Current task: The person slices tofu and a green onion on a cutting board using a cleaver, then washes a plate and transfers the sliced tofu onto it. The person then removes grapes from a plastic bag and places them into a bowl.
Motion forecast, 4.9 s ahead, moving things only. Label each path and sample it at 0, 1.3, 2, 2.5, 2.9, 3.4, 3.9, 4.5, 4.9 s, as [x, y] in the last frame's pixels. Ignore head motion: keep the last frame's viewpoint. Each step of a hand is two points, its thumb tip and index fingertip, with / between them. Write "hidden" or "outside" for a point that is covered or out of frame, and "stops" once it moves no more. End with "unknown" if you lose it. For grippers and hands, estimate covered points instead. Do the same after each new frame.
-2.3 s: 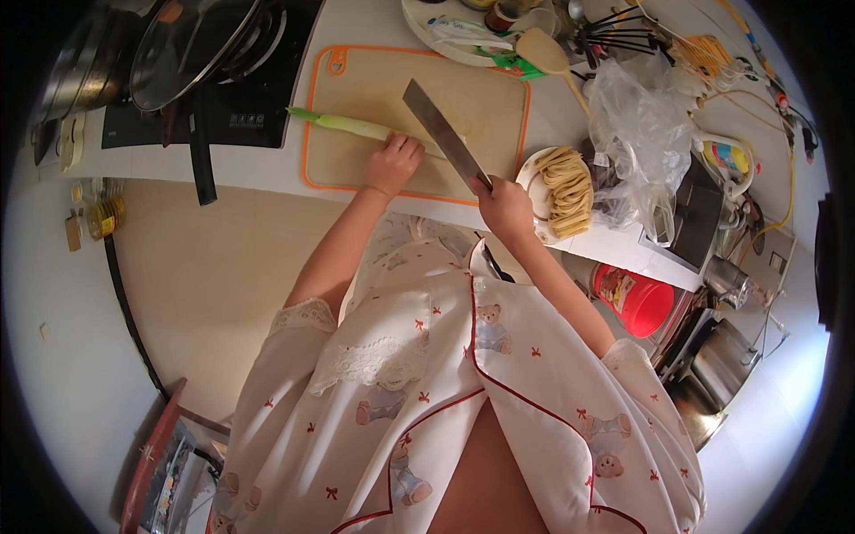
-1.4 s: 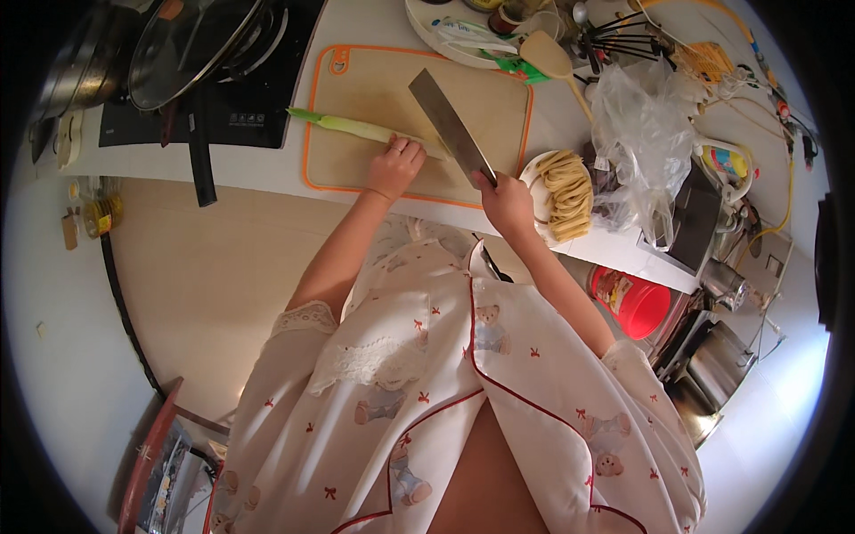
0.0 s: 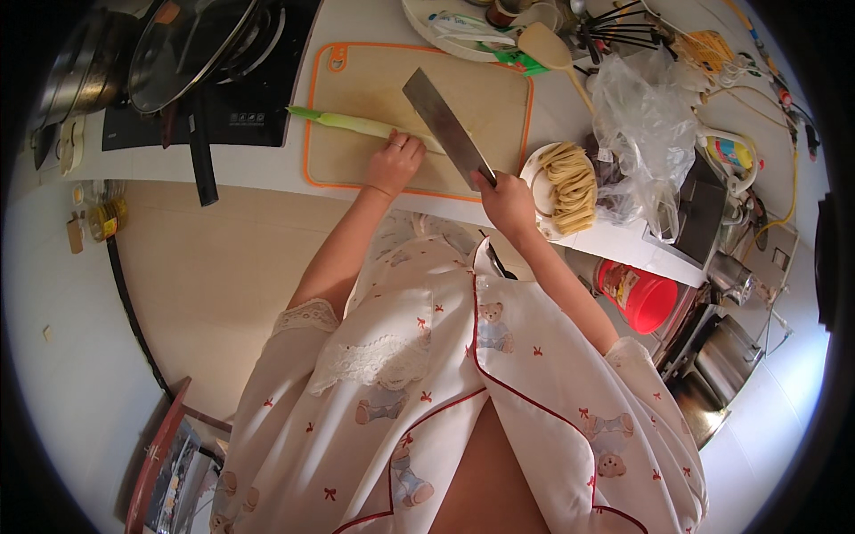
steel cleaver with dark handle: [450, 129] [446, 132] [423, 140] [455, 149] [459, 205] [442, 183] [439, 168] [449, 199] [505, 198]
green onion stalk: [363, 127] [362, 126] [355, 125] [357, 125] [382, 75] [410, 66] stops
left hand: [412, 149]/[417, 149] [413, 152]/[416, 148] [414, 156]/[415, 150] [379, 139]/[388, 123] [393, 84]/[410, 72] [445, 124]/[455, 107] [451, 142]/[448, 123] [416, 88]/[412, 85] [428, 123]/[434, 113]
right hand: [475, 174]/[486, 189] [471, 178]/[482, 190] [453, 180]/[463, 190] [481, 194]/[484, 190] [507, 241]/[505, 211] [488, 218]/[490, 188] [477, 195]/[483, 180] [490, 244]/[493, 224] [501, 251]/[504, 258]

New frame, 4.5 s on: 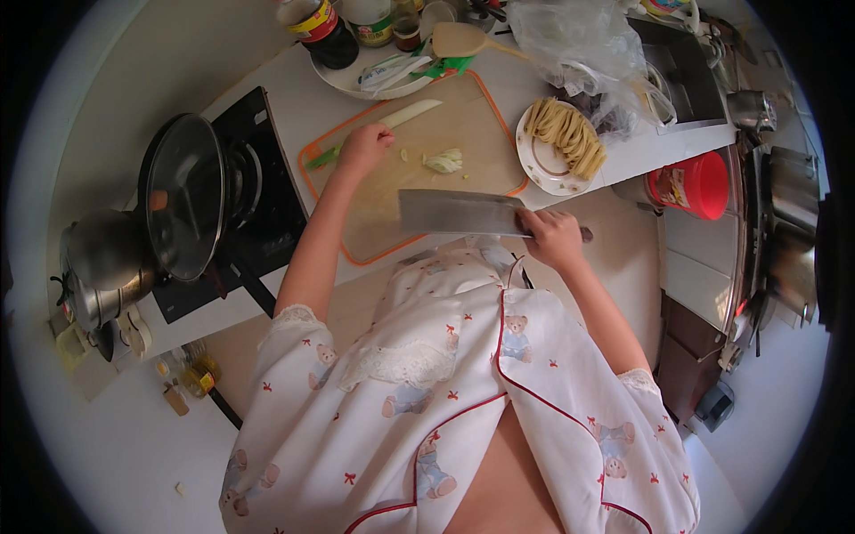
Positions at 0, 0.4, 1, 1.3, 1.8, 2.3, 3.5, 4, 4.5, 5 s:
steel cleaver with dark handle: [474, 214] [519, 183] [537, 191] [582, 202] [614, 226] [619, 242] [603, 207] [601, 211] [605, 217] [612, 220]
pile of green onion slices: [445, 162] [445, 162] [454, 164] [454, 171] [478, 149] [528, 167] [534, 163] stops
left hand: [391, 141]/[387, 140] [421, 162]/[421, 151] [449, 178]/[453, 150] [450, 181]/[452, 161] [478, 161]/[474, 139] [518, 166]/[530, 158] [428, 185]/[425, 179] [436, 187]/[435, 182] [459, 179]/[462, 170] [455, 181]/[462, 174]
right hand: [531, 229]/[522, 211] [543, 229]/[550, 234] [541, 228]/[540, 253] [578, 242]/[574, 269] [604, 259]/[594, 283] [607, 272]/[596, 293] [597, 243]/[590, 269] [594, 247]/[587, 272] [597, 254]/[587, 278] [602, 254]/[590, 274]

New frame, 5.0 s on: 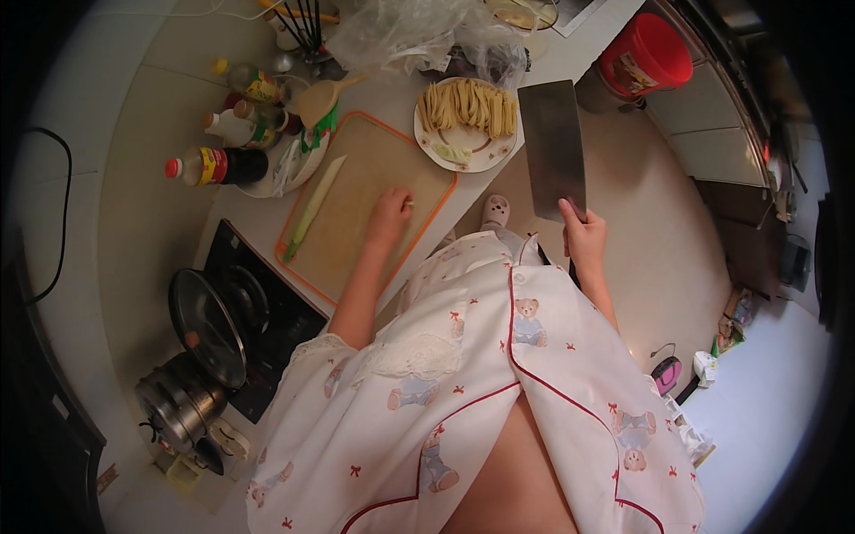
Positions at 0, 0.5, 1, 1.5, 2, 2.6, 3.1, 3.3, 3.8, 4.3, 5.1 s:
steel cleaver with dark handle: [554, 159] [568, 161] [569, 155] [556, 160] [572, 162] [533, 164] [368, 238] [355, 243] stops
left hand: [406, 207]/[407, 198] [444, 151]/[446, 143] [405, 199]/[403, 191] [409, 202]/[409, 198] [442, 151]/[440, 144] [351, 143]/[348, 130] [322, 260]/[322, 250] [335, 272]/[336, 263] [345, 227]/[356, 236] [492, 118]/[489, 123] [524, 79]/[508, 80]
right hand: [562, 199]/[563, 225] [572, 201]/[572, 226] [575, 195]/[575, 221] [563, 201]/[567, 229] [575, 203]/[575, 228] [555, 203]/[556, 186] [421, 238]/[384, 238] [400, 237]/[371, 240] [395, 224]/[386, 219] [539, 92]/[539, 106] [542, 37]/[539, 43]

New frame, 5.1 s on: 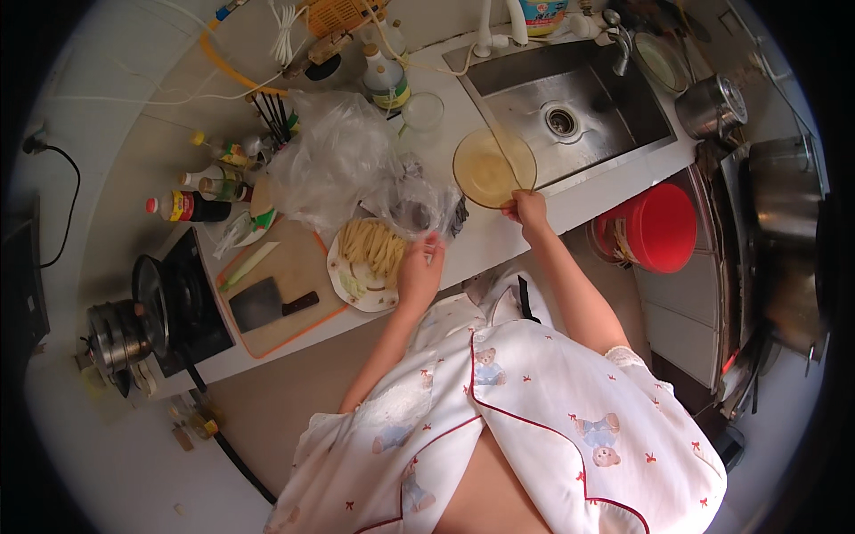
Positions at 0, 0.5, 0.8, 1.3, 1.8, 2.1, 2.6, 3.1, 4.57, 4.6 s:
amber glass bowl: [494, 168] [518, 207] [524, 218] stops
large empty clear plastic bag: [334, 158] [334, 158] [334, 158] [334, 158] [334, 158] [334, 158] [332, 175] [325, 88] [433, 365] [436, 367]
thin clear plastic produce bag with label: [418, 204] [408, 202] [421, 200] [419, 196] [436, 178] [440, 185] stops
left hand: [443, 246]/[432, 238] [431, 213]/[420, 212] [434, 164]/[422, 155] [513, 141]/[493, 120] [515, 119]/[500, 104] [433, 186]/[428, 173] [336, 233]/[315, 241] [325, 69]/[318, 60] [373, 434]/[364, 426] [384, 434]/[379, 424]
right hand: [514, 191]/[507, 197] [548, 213]/[542, 220] [552, 215]/[548, 221] [548, 217]/[552, 213] [464, 170]/[444, 154] [473, 211]/[473, 211] [478, 203]/[464, 193] [337, 85]/[315, 11] [494, 357]/[485, 350] [496, 357]/[489, 350]

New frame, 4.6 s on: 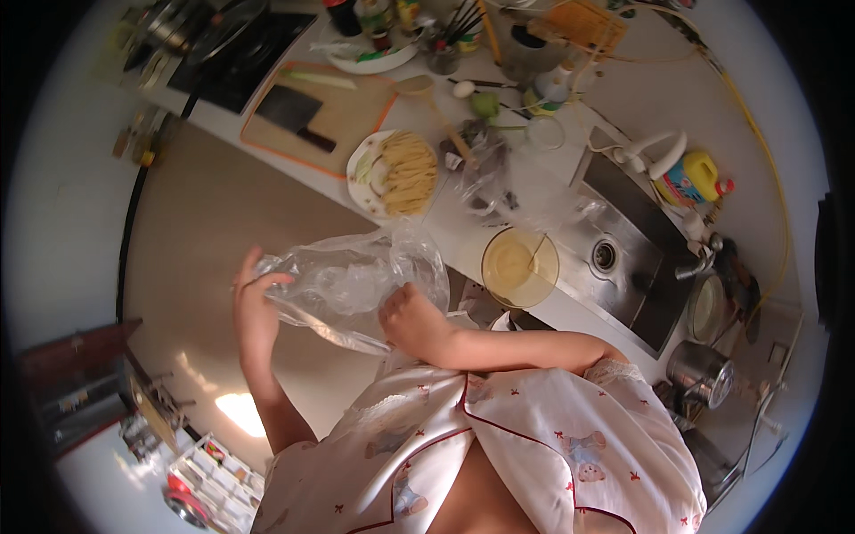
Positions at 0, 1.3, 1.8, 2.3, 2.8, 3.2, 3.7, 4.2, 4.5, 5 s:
large empty clear plastic bag: [353, 283] [352, 271] [383, 255] [398, 260] stops
thin clear plastic produce bag with label: [498, 184] [498, 184] [498, 184] [498, 184] [498, 184] [503, 171] [497, 177] [500, 179] [500, 174] [518, 177]
beige spatula with wooden handle: [438, 113] [438, 113] [438, 113] [438, 113] [438, 113] [438, 113] [434, 124] [383, 109] [356, 100] [374, 98]
left hand: [265, 281]/[270, 271] [314, 276]/[323, 243] [351, 251]/[359, 237] [367, 286]/[372, 283] [420, 285]/[418, 270] [476, 196]/[474, 169] [435, 129]/[436, 137] [415, 119]/[415, 116] [373, 101]/[373, 101] [511, 180]/[508, 155]
right hand: [398, 325]/[398, 315] [391, 306]/[395, 288] [418, 285]/[422, 271] [409, 321]/[413, 316] [462, 309]/[459, 299] [545, 232]/[544, 212] [550, 225]/[549, 219] [552, 222]/[551, 220] [552, 226]/[552, 225] [550, 225]/[547, 218]

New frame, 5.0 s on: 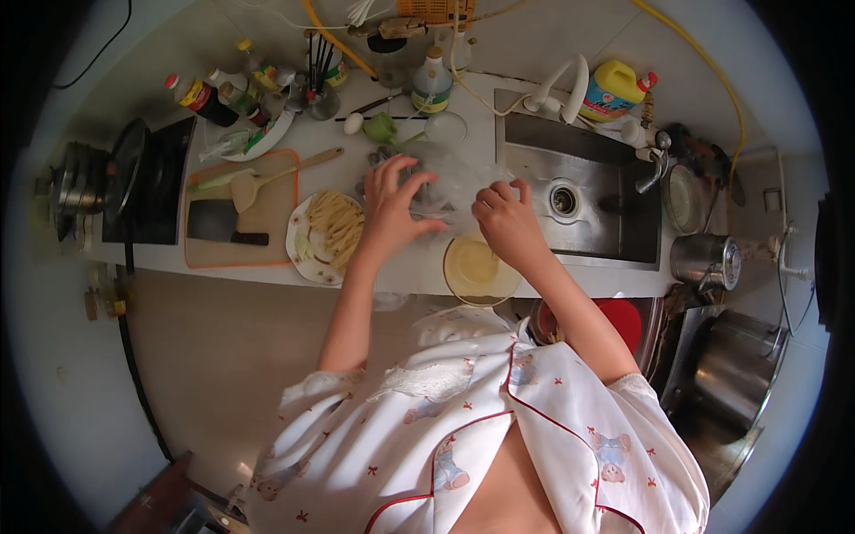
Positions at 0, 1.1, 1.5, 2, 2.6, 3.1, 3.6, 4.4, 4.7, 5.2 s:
thin clear plastic produce bag with label: [441, 184] [453, 182] [444, 189] [439, 197] [425, 187] [434, 186] [442, 174] [436, 179] [432, 183] [425, 194]
bunch of dark purple grapes: [407, 180] [430, 183] [431, 187] [428, 189] [435, 179] [440, 176] [444, 157] [447, 166] [446, 173] [433, 185]
left hand: [432, 198]/[419, 176] [389, 234]/[387, 191] [358, 224]/[360, 196] [395, 238]/[387, 203] [390, 240]/[382, 222] [405, 212]/[402, 202] [417, 202]/[394, 165] [429, 206]/[433, 177] [442, 204]/[443, 186] [429, 195]/[425, 188]
right hand: [490, 219]/[484, 214] [526, 202]/[510, 185] [443, 258]/[428, 238] [452, 215]/[461, 174] [397, 206]/[396, 205] [438, 184]/[441, 174] [440, 160]/[447, 157] [446, 175]/[453, 180] [443, 188]/[450, 191] [468, 181]/[468, 167]

